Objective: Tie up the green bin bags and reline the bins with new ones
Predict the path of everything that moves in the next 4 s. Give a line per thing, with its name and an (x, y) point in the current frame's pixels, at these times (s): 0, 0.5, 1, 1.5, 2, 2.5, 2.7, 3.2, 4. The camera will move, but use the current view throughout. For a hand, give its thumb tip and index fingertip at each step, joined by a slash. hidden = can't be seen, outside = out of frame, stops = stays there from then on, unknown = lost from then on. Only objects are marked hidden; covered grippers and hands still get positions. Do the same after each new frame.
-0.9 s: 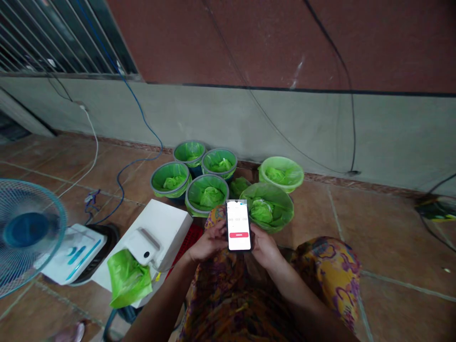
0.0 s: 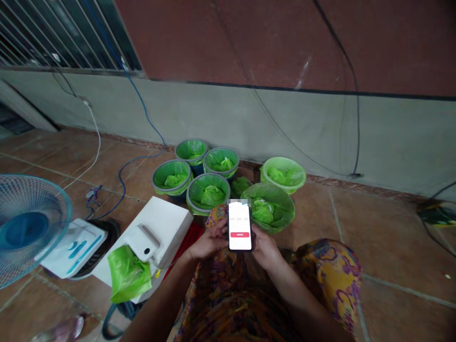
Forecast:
smartphone: (239, 225) (239, 225) (240, 225) (239, 226) (239, 225) (239, 225) (240, 225) (225, 222) (171, 223)
left hand: (231, 247)/(236, 218) (231, 247)/(236, 219) (231, 248)/(237, 219) (231, 247)/(237, 220) (231, 247)/(237, 218) (230, 247)/(236, 218) (231, 247)/(237, 218) (219, 245)/(222, 214) (166, 239)/(171, 221)
right hand: (250, 224)/(245, 223) (249, 224)/(245, 223) (249, 224)/(244, 223) (249, 224)/(245, 223) (249, 224)/(245, 223) (250, 224)/(246, 223) (248, 224)/(244, 223) (240, 227)/(237, 226) (182, 221)/(177, 226)

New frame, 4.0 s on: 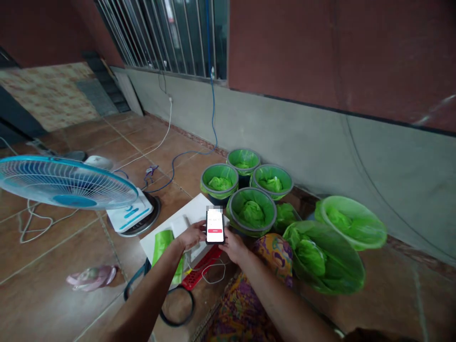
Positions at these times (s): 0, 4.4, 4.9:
smartphone: (214, 225) (235, 217) (235, 217)
green bin bag with white drawstring: (322, 258) (322, 247) (329, 246)
right hand: (225, 228)/(219, 231) (387, 257)/(378, 252) (362, 251)/(364, 259)

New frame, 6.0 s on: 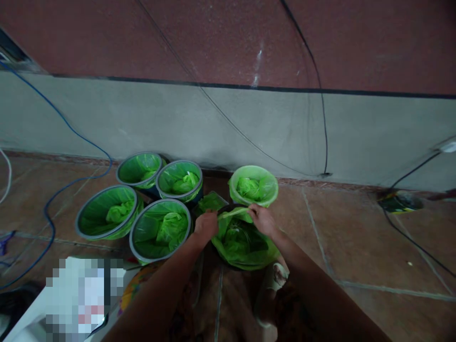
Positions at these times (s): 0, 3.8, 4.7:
left hand: (214, 224)/(217, 219) (209, 216)/(210, 218) (226, 201)/(227, 202)
right hand: (248, 211)/(249, 215) (267, 234)/(269, 235) (280, 211)/(279, 201)

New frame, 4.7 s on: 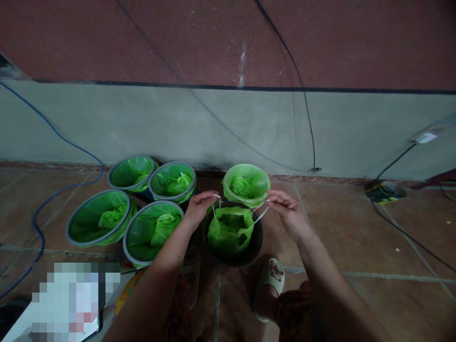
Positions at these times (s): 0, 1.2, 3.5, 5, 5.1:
left hand: (217, 198)/(219, 199) (238, 214)/(241, 220) (236, 217)/(241, 216) (236, 212)/(238, 217) (235, 212)/(237, 215)

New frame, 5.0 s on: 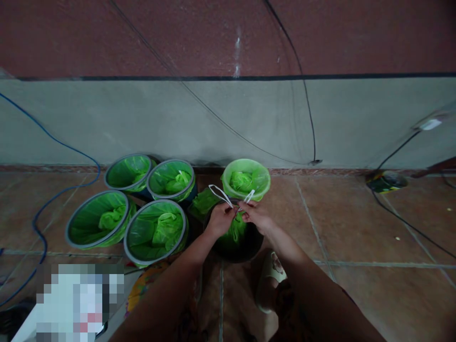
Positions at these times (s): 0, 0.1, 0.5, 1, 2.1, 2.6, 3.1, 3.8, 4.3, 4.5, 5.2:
left hand: (236, 209)/(238, 214) (235, 209)/(237, 212) (225, 204)/(227, 203) (222, 221)/(224, 213) (232, 212)/(227, 222) (232, 202)/(233, 213) (244, 224)/(245, 224) (242, 217)/(246, 226) (239, 211)/(241, 220) (239, 212)/(240, 222) (234, 216)/(236, 215)
right hand: (237, 204)/(238, 207) (235, 206)/(235, 207) (245, 209)/(245, 203) (237, 222)/(239, 217) (239, 202)/(242, 213) (238, 205)/(239, 211) (234, 207)/(229, 208) (235, 210)/(227, 199) (242, 220)/(231, 214) (240, 220)/(232, 216) (241, 219)/(242, 224)

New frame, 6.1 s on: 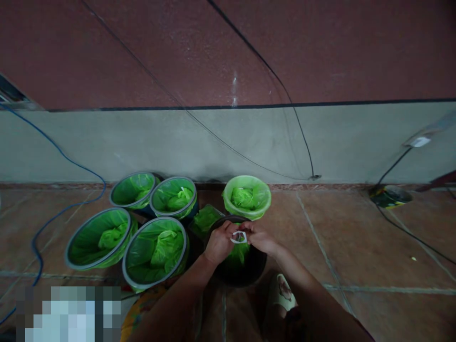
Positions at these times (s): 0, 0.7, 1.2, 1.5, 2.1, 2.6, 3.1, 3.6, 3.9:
left hand: (234, 233)/(237, 234) (230, 229)/(229, 233) (234, 219)/(232, 232) (243, 234)/(241, 233) (241, 225)/(241, 232) (241, 227)/(238, 234) (237, 223)/(237, 228) (235, 232)/(237, 232) (238, 232)/(238, 231)
right hand: (237, 235)/(237, 238) (253, 219)/(255, 227) (242, 219)/(249, 230) (239, 223)/(246, 235) (240, 218)/(234, 228) (239, 233)/(240, 235) (237, 230)/(239, 233) (238, 235)/(243, 241) (239, 235)/(243, 242)

